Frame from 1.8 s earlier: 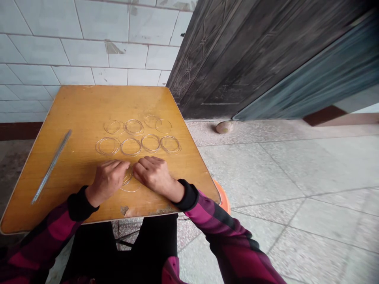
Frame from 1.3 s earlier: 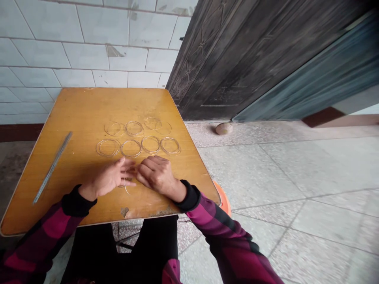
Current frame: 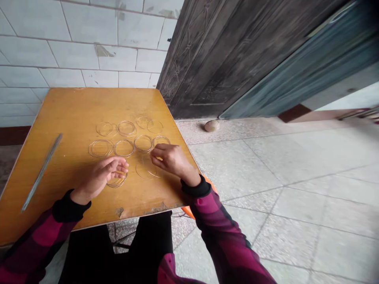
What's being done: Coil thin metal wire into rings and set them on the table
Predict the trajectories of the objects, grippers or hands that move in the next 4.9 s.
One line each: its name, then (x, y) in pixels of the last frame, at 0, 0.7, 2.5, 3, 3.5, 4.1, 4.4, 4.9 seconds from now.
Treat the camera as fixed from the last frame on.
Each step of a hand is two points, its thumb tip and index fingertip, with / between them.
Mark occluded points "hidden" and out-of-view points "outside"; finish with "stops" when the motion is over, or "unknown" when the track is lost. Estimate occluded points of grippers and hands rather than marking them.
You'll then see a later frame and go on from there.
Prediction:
thin metal wire: hidden hidden hidden hidden hidden (99, 180) (124, 170) (121, 168)
right hand: (151, 154)/(153, 159) (165, 166)/(164, 160) (166, 181)/(165, 175) (165, 182)/(165, 175) (165, 181)/(164, 175) (159, 169)/(153, 163) (132, 181)/(117, 179) (151, 193)/(140, 188)

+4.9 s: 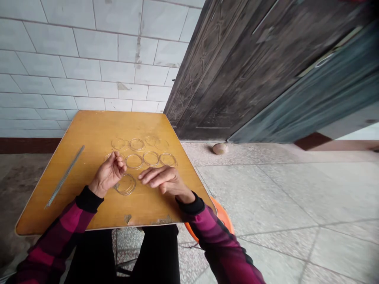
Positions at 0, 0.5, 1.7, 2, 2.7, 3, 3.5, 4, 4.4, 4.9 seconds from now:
thin metal wire: (135, 174) (140, 184) (137, 195) (136, 201) (139, 193) (137, 184) (139, 177) (140, 177) (140, 174) (139, 174)
left hand: (116, 150)/(117, 155) (122, 162)/(121, 170) (137, 182)/(135, 191) (138, 190)/(138, 199) (139, 189)/(140, 190) (135, 178)/(135, 180) (133, 173)/(133, 175) (133, 173)/(132, 174) (131, 172)/(129, 173) (130, 172)/(128, 174)
right hand: (159, 193)/(150, 190) (173, 157)/(164, 178) (144, 184)/(151, 194) (142, 192)/(142, 198) (142, 180)/(143, 190) (141, 174)/(138, 175) (132, 190)/(136, 161) (137, 192)/(141, 159) (140, 194)/(147, 154) (141, 196)/(148, 155)

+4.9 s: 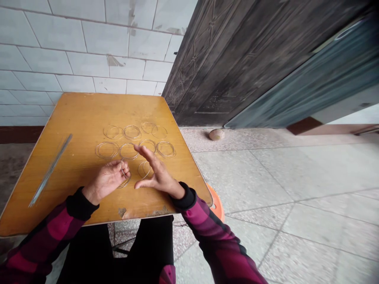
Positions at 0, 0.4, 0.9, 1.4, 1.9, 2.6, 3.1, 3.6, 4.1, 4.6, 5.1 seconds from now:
thin metal wire: (133, 166) (133, 172) (133, 173) (133, 172) (133, 172) (134, 172) (134, 180) (132, 180) (133, 181) (132, 182) (131, 164)
left hand: (123, 165)/(121, 167) (124, 169)/(124, 172) (125, 168)/(125, 171) (125, 166)/(125, 168) (126, 165)/(126, 171) (128, 170)/(126, 168) (127, 171)/(123, 174) (131, 177)/(128, 182) (132, 173)/(132, 176) (130, 177)/(129, 182) (121, 158)/(142, 168)
right hand: (135, 191)/(143, 145) (133, 199)/(137, 151) (132, 198)/(136, 153) (138, 201)/(139, 151) (137, 199)/(140, 151) (137, 200)/(141, 151) (145, 187)/(134, 159) (134, 178)/(133, 177) (137, 171)/(137, 174) (135, 176)/(137, 178) (142, 160)/(142, 165)

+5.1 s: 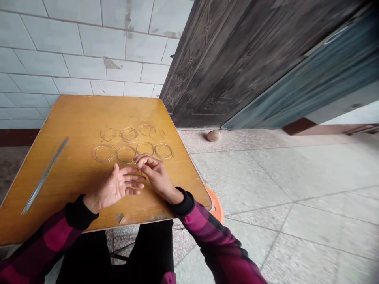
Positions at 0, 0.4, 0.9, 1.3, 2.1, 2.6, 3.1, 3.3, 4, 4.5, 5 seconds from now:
thin metal wire: (128, 167) (126, 166) (125, 173) (125, 178) (124, 170) stops
left hand: (117, 162)/(139, 171) (116, 159)/(138, 173) (129, 175)/(131, 170) (126, 174)/(127, 179) (116, 156)/(132, 170) (117, 158)/(129, 166) (116, 158)/(128, 168) stops
right hand: (138, 164)/(139, 168) (135, 164)/(136, 169) (131, 169)/(134, 173) (129, 174)/(127, 176) (133, 170)/(131, 172) (132, 171)/(131, 174) (132, 171)/(132, 175) (132, 171)/(132, 174) (128, 174)/(127, 171) (128, 175)/(128, 171) (130, 171)/(125, 168)

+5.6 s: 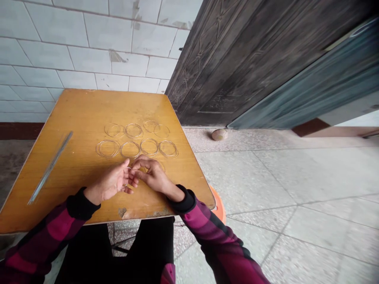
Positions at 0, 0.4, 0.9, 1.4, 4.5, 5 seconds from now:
thin metal wire: (130, 171) (130, 162) (120, 167) (154, 165) (152, 173) (152, 173)
left hand: (128, 159)/(136, 174) (115, 149)/(132, 153) (108, 148)/(127, 156) (120, 153)/(129, 154) unknown
right hand: (131, 171)/(134, 174) (137, 159)/(140, 164) (128, 166)/(132, 169) (152, 156)/(153, 159) (155, 203)/(151, 201) (155, 203)/(150, 201)

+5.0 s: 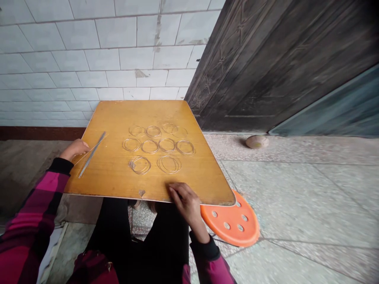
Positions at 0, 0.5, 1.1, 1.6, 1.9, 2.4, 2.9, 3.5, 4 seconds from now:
thin straight metal wire: (83, 156) (86, 156) (90, 154) (95, 151) (92, 153) (94, 154) (93, 155) (159, 164) (156, 164)
left hand: (91, 152)/(88, 152) (92, 153)/(91, 154) (95, 153)/(93, 154) (96, 152)/(94, 152) (96, 153)/(96, 154) (98, 154)/(98, 154) (97, 152)/(97, 151) (155, 149)/(151, 147) (142, 136)/(139, 139)
right hand: (171, 189)/(168, 188) (171, 189)/(168, 188) (171, 189)/(169, 189) (173, 190)/(170, 189) (173, 190)/(170, 190) (173, 190)/(170, 189) (172, 190)/(169, 190) (164, 166)/(154, 161) (159, 172)/(152, 171)

